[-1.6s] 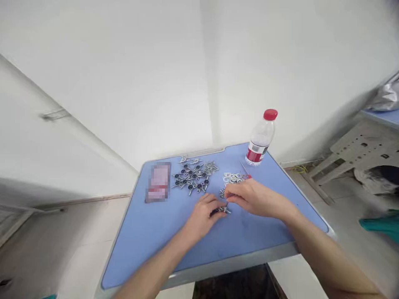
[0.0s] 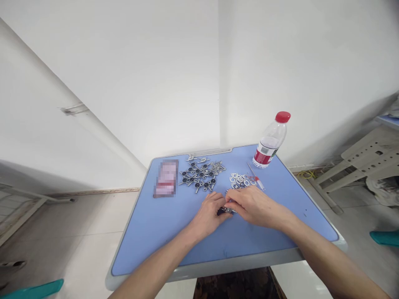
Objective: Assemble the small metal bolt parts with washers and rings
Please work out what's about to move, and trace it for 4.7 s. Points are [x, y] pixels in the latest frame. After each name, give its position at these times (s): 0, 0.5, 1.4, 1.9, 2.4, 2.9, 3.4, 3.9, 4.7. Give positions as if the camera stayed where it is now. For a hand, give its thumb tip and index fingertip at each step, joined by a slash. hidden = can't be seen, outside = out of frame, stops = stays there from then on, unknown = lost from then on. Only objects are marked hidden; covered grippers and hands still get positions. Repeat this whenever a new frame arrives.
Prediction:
right hand: [229, 202]/[234, 208] [229, 203]/[231, 206] [223, 198]/[226, 204] [224, 203]/[229, 213] [222, 201]/[229, 212] [233, 186]/[239, 196] [231, 189]/[238, 198] [230, 189]/[236, 199] [232, 196]/[230, 200]

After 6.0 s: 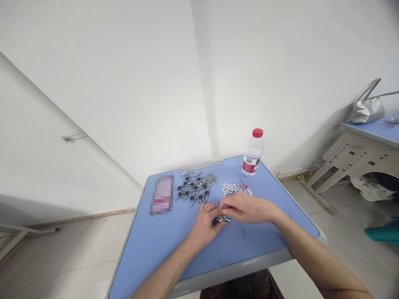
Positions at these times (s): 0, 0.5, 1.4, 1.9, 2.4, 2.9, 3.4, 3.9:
black and silver metal bolt assembly: [221, 219] [221, 219] [222, 220] [221, 220] [221, 220] [220, 221] [218, 221] [201, 198]
thin silver metal tool: hidden [219, 211] [222, 210] hidden hidden hidden hidden [222, 193]
left hand: [225, 221]/[226, 219] [226, 222]/[228, 218] [228, 225]/[226, 220] [227, 222]/[225, 221] [226, 223]/[225, 222] [228, 222]/[225, 221] [226, 220]/[223, 222] [201, 201]/[202, 198]
right hand: [225, 209]/[227, 216] [225, 209]/[229, 218] [224, 206]/[224, 213] [223, 213]/[221, 220] [223, 210]/[220, 216] [221, 212]/[222, 219] [216, 212]/[229, 218] [222, 186]/[226, 195]

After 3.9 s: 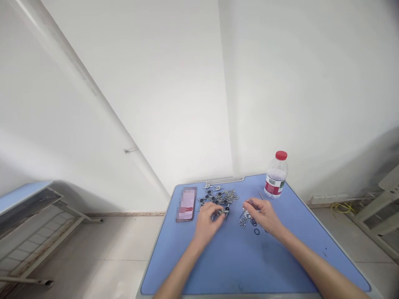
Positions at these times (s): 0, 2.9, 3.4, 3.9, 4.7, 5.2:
thin silver metal tool: [244, 210] hidden hidden hidden [262, 186] [260, 188]
right hand: [244, 203]/[248, 213] [240, 209]/[238, 211] [245, 203]/[242, 206] [247, 213]/[240, 210] [255, 190]/[254, 193] [253, 192]/[252, 195]

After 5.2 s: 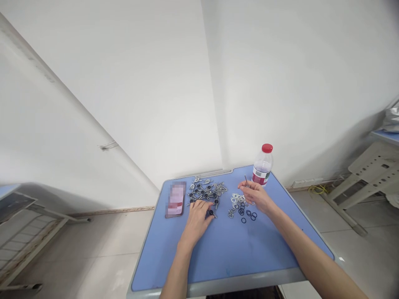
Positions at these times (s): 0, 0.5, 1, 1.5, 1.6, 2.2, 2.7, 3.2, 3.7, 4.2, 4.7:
black and silver metal bolt assembly: [211, 213] [215, 219] [218, 222] [218, 222] [218, 222] [218, 222] [215, 224] [217, 225] [219, 223] stops
thin silver metal tool: [247, 181] [247, 181] [243, 188] [238, 198] [236, 200] [228, 214] [224, 225] [228, 230] [230, 223] [249, 189] [255, 189]
small silver metal insert: hidden hidden hidden hidden [226, 188] [223, 205] [220, 222] [219, 225] [220, 223] hidden hidden
left hand: [212, 216]/[215, 206] [218, 224]/[217, 221] [211, 208]/[211, 210] [202, 200]/[202, 205] [201, 200]/[202, 204] [209, 208]/[212, 210] [214, 219]/[219, 218] [215, 227]/[220, 225] [217, 226]/[221, 224] [217, 227]/[222, 221] [208, 206]/[209, 205]
right hand: [240, 186]/[239, 188] [242, 187]/[243, 189] [245, 190]/[245, 194] [228, 191]/[229, 190] [227, 191]/[228, 191] [227, 213]/[228, 218] [226, 223]/[224, 226] [229, 228]/[226, 231] [230, 223]/[228, 225] [247, 192]/[250, 198] [254, 191]/[254, 194]

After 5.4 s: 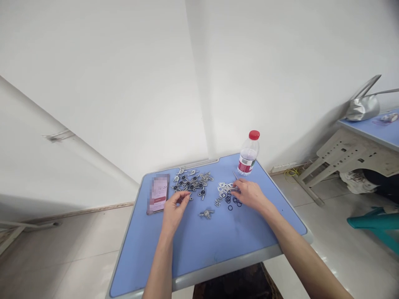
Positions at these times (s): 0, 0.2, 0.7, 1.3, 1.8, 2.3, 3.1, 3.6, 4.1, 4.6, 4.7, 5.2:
thin silver metal tool: [234, 189] [234, 189] [234, 189] [235, 188] [230, 201] [229, 203] hidden hidden hidden hidden hidden [217, 217]
black rubber ring: [230, 208] [230, 208] [230, 208] [230, 208] [230, 208] [223, 207] [211, 205] stops
left hand: [189, 196]/[190, 194] [190, 196]/[191, 194] [190, 196]/[191, 195] [192, 198]/[194, 196] [192, 198]/[194, 196] [193, 198]/[196, 197] [208, 207]/[209, 211] [208, 207]/[213, 207] [209, 205]/[209, 209] [206, 203]/[205, 208] [207, 203]/[206, 208] [208, 201]/[209, 211]
right hand: [234, 192]/[235, 188] [234, 192]/[234, 189] [235, 190]/[235, 190] [235, 189]/[235, 189] [233, 203]/[233, 203] [231, 205]/[231, 207] [210, 203]/[214, 210] [213, 199]/[216, 210] [212, 202]/[217, 212] [212, 204]/[214, 208] [211, 205]/[214, 209] [216, 205]/[212, 208]

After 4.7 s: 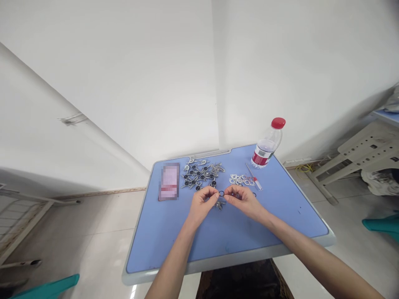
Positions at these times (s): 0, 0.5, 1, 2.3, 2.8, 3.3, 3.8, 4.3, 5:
thin silver metal tool: hidden [230, 208] hidden [223, 199] [233, 182] [226, 191] [243, 171] [251, 180] [249, 180]
left hand: [219, 193]/[217, 199] [220, 192]/[221, 201] [220, 195]/[219, 201] [214, 199]/[220, 200] [214, 204]/[220, 199] [218, 208]/[223, 206] [215, 208]/[223, 202] [207, 192]/[211, 190] [205, 190]/[209, 189]
right hand: [224, 196]/[226, 200] [229, 197]/[224, 199] [227, 194]/[226, 197] [222, 201]/[223, 205] [235, 185]/[233, 187] [234, 192]/[229, 192] [247, 175]/[245, 179] [251, 180]/[250, 178] [249, 182]/[248, 181]

